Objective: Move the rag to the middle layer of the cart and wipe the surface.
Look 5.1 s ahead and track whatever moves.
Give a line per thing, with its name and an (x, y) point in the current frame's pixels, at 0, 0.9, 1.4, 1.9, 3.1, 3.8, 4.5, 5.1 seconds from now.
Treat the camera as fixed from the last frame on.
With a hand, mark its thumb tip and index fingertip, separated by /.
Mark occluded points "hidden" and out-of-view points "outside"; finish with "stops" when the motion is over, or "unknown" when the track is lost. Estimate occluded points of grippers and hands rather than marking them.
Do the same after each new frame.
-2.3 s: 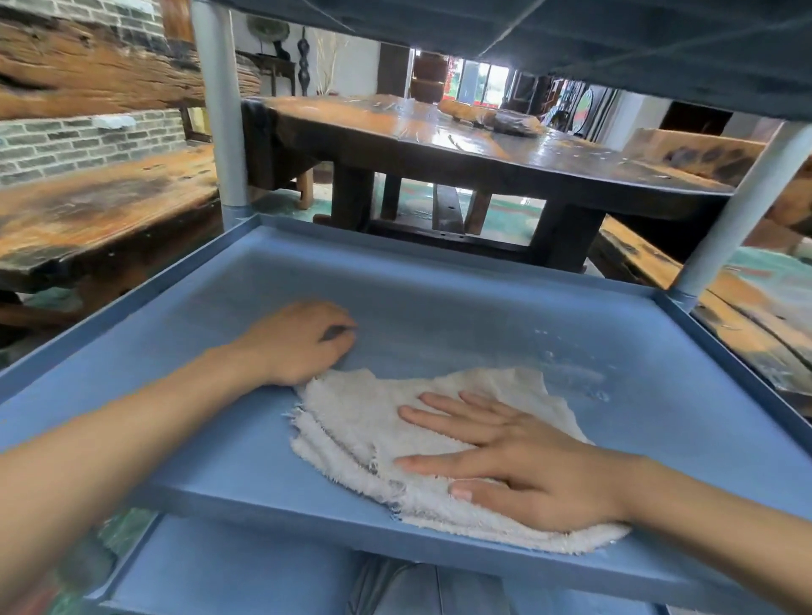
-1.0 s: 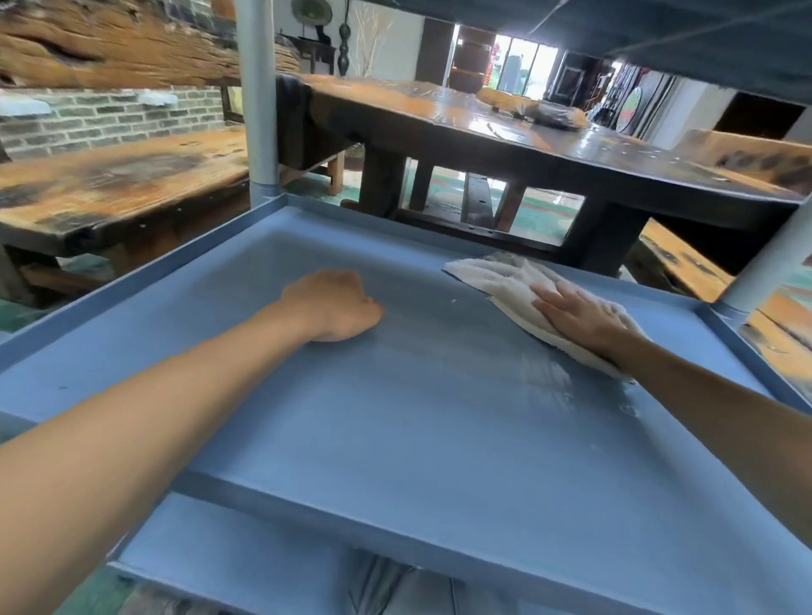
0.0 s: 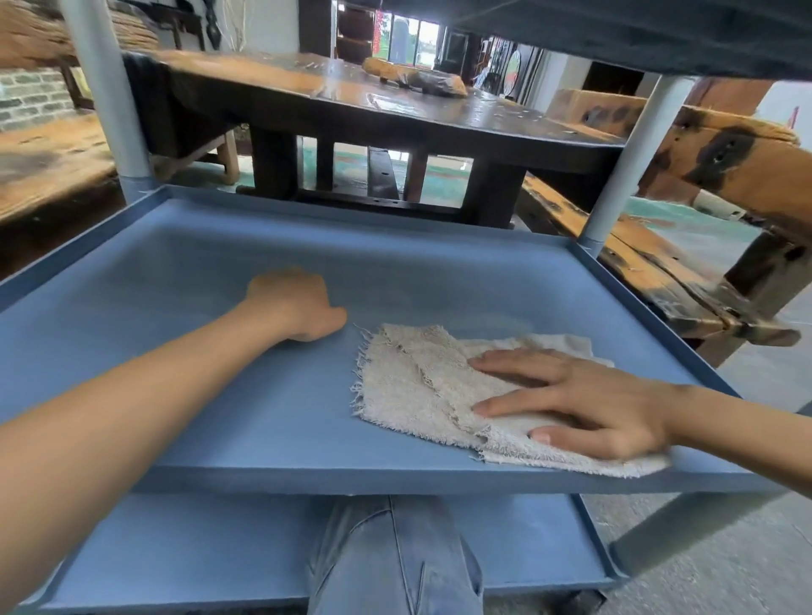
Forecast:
light gray rag: (488, 396) (464, 284) (511, 273) (549, 314) (598, 336) (543, 275) (543, 368) (540, 365)
left hand: (341, 303)/(309, 296) (390, 281)/(366, 291) (404, 289)/(391, 294) (413, 293)/(404, 294) (409, 288)/(397, 293) (422, 267)/(388, 288) (511, 294)/(497, 298) (597, 375)/(605, 341)
right hand: (525, 423)/(472, 399) (440, 271)/(420, 257) (490, 248)/(486, 237) (515, 296)/(501, 278) (570, 300)/(565, 283) (513, 256)/(512, 242) (540, 387)/(502, 363) (661, 394)/(631, 364)

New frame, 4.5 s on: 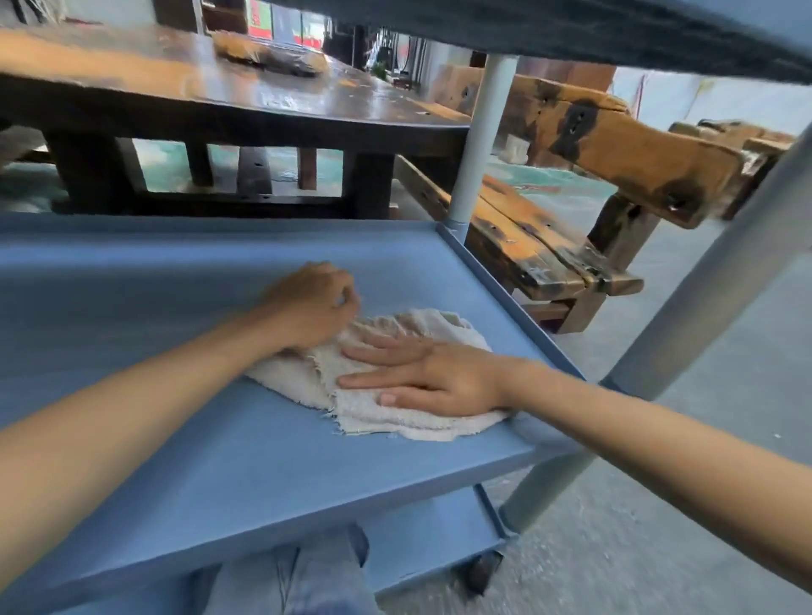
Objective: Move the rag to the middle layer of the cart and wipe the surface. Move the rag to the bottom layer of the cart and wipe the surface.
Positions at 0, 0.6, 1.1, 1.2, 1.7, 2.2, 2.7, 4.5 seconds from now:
light gray rag: (387, 374) (389, 368) (461, 386) (461, 383) (454, 397) (402, 403) (177, 412) outside
left hand: (355, 297)/(345, 302) (442, 370)/(453, 331) (543, 434)/(532, 363) (544, 447)/(532, 368) (539, 459)/(537, 377) (438, 431)/(446, 371) (193, 435)/(228, 361) outside
right hand: (384, 395)/(346, 375) (501, 377)/(475, 352) (556, 400)/(511, 358) (546, 423)/(515, 362) (556, 472)/(530, 398) (433, 490)/(432, 391) (195, 446)/(213, 389) outside

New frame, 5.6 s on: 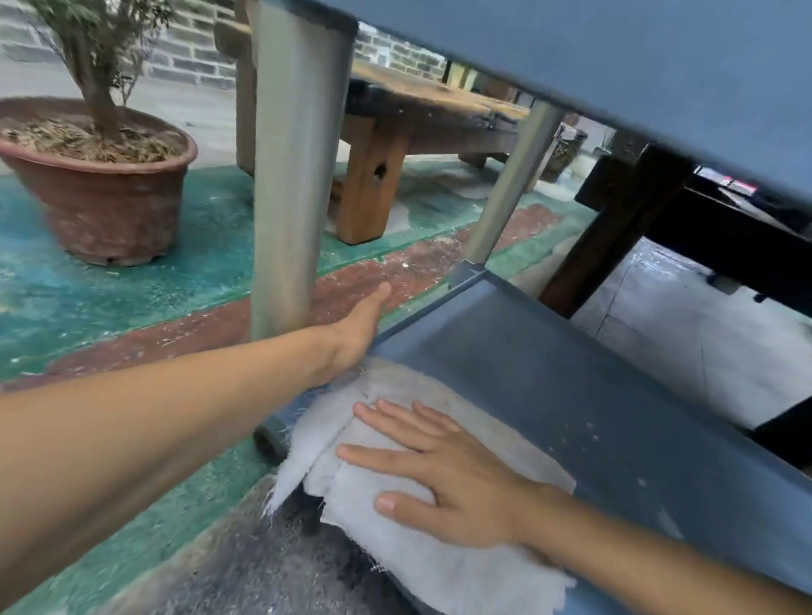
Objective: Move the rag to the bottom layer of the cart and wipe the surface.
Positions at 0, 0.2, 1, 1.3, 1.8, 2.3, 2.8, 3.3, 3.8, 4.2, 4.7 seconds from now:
light gray rag: (425, 488) (441, 428) (536, 353) (550, 366) (549, 477) (499, 552) (443, 421) (548, 368) (597, 413) (596, 529) outside
right hand: (377, 489)/(343, 442) (399, 403)/(376, 366) (516, 313)/(520, 303) (528, 328)/(540, 312) (508, 434)/(503, 391) (448, 550)/(403, 504) (396, 392)/(376, 356) (522, 332)/(523, 314) (571, 377)/(583, 356) (558, 492)/(533, 439) outside/(499, 596)

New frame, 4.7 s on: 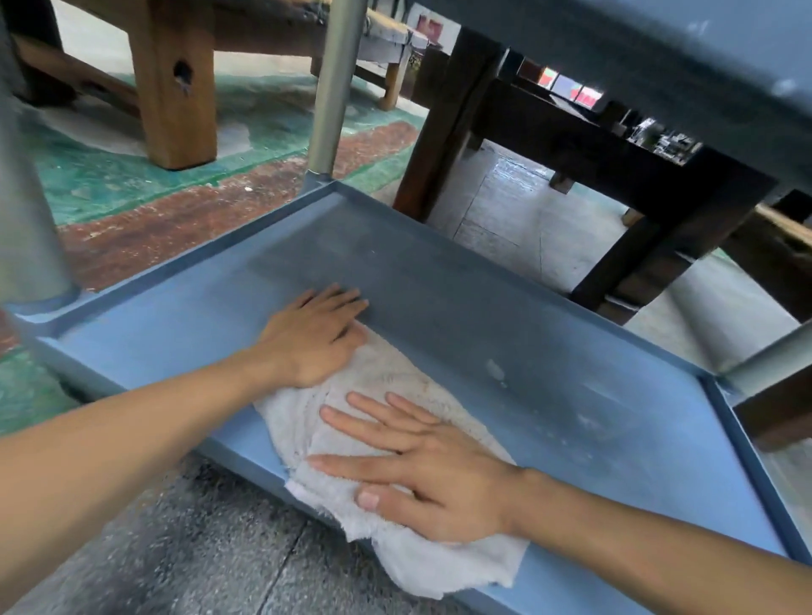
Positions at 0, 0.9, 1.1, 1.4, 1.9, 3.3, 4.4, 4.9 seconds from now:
light gray rag: (393, 457) (450, 329) (457, 313) (488, 313) (494, 351) (497, 360) (548, 371) (515, 476)
left hand: (362, 323)/(369, 294) (381, 334)/(361, 276) (385, 345)/(376, 295) (383, 350)/(386, 303) stops
right hand: (362, 481)/(320, 446) (422, 304)/(402, 287) (434, 286)/(421, 268) (469, 283)/(471, 266) (472, 325)/(479, 301) (472, 326)/(463, 299) (537, 338)/(554, 325) (489, 468)/(465, 417)

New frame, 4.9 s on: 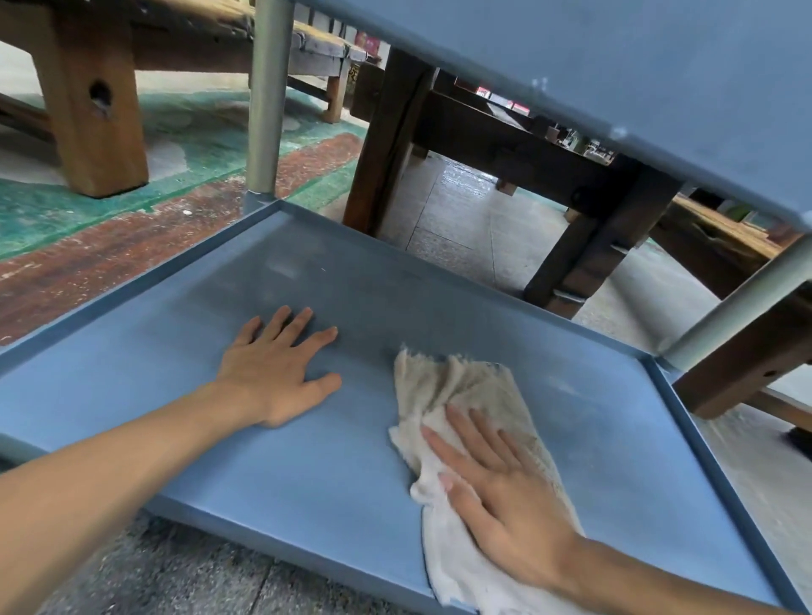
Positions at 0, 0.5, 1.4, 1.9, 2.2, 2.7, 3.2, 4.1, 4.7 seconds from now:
light gray rag: (476, 482) (481, 479) (553, 372) (574, 424) (511, 404) (493, 514) (615, 541) (632, 408) (593, 381)
left hand: (338, 370)/(335, 325) (419, 377)/(400, 337) (423, 392)/(422, 345) (421, 385)/(420, 344) (411, 367)/(397, 334) (416, 365)/(397, 334) (412, 373)/(394, 335) (418, 384)/(405, 335) (421, 387)/(415, 339)
right hand: (450, 478)/(424, 429) (443, 468)/(412, 427) (536, 339)/(541, 326) (544, 393)/(542, 369) (463, 370)/(452, 349) (460, 544)/(421, 511) (610, 541)/(571, 488) (622, 376)/(624, 363) (549, 350)/(547, 330)

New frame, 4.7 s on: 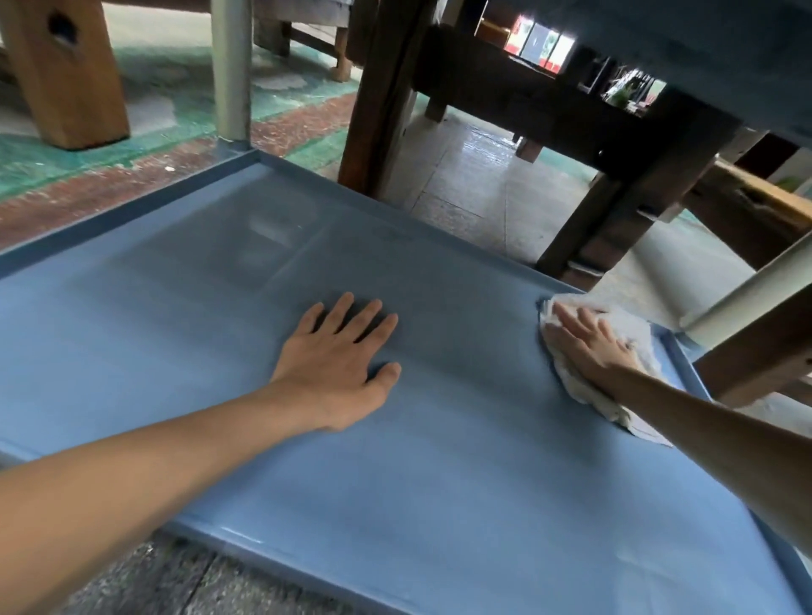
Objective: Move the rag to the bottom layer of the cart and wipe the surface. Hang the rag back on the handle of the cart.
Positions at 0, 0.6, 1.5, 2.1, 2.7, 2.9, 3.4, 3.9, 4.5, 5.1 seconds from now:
light gray rag: (603, 361) (499, 471) (726, 524) (648, 413) (454, 423) (432, 467) (392, 468) outside hidden hidden
left hand: (394, 361)/(393, 307) (389, 357)/(392, 308) (395, 361)/(393, 311) (396, 362)/(393, 311) (392, 333)/(383, 285) (384, 379)/(382, 345) (304, 404)/(275, 402) outside unknown
right hand: (553, 325)/(554, 303) (447, 502)/(398, 466) (698, 499)/(662, 453) (615, 363)/(620, 342) (386, 429)/(363, 376) (348, 498)/(312, 447) (432, 421)/(439, 404) (188, 419)/(264, 463) unknown

